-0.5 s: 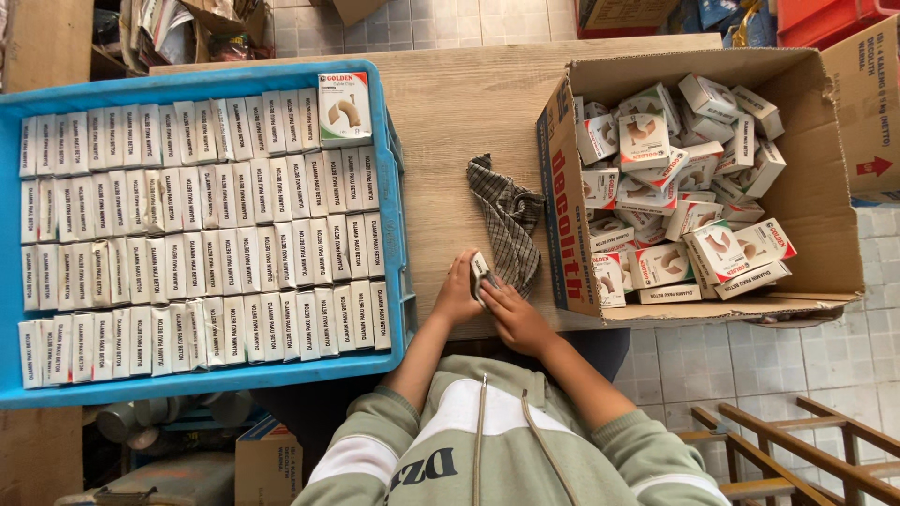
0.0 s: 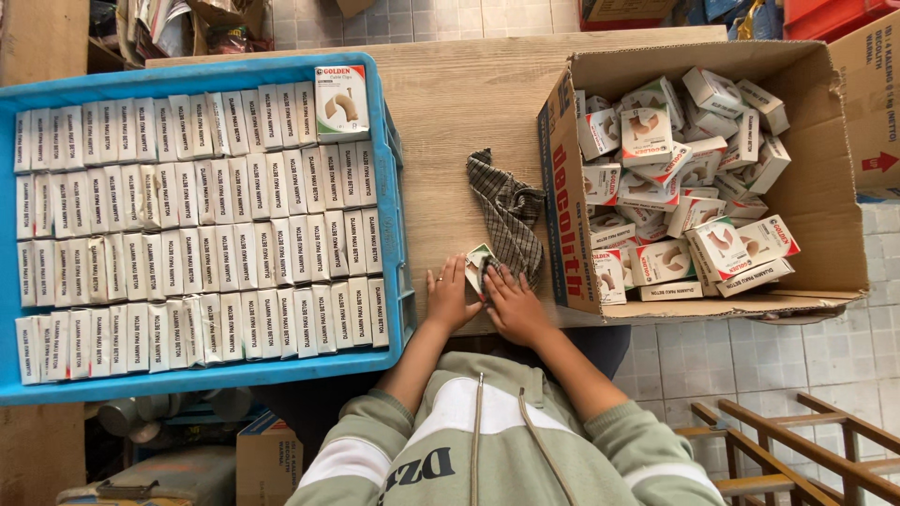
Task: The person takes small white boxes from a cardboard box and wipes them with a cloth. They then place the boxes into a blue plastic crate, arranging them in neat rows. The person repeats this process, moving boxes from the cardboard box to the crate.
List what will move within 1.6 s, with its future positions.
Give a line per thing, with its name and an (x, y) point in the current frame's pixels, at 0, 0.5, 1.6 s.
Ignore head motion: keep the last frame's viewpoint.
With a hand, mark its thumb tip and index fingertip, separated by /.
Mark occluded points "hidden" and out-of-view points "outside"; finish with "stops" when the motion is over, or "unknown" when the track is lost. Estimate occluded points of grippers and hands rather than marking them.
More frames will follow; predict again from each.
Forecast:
small white product box: (478, 267) (480, 265) (508, 273)
dark plaid cloth: (506, 216) (506, 214) (495, 200)
left hand: (481, 306)/(462, 253) (480, 305)/(463, 251) (484, 311)/(491, 239)
right hand: (487, 309)/(481, 277) (511, 316)/(479, 279) (513, 306)/(506, 244)

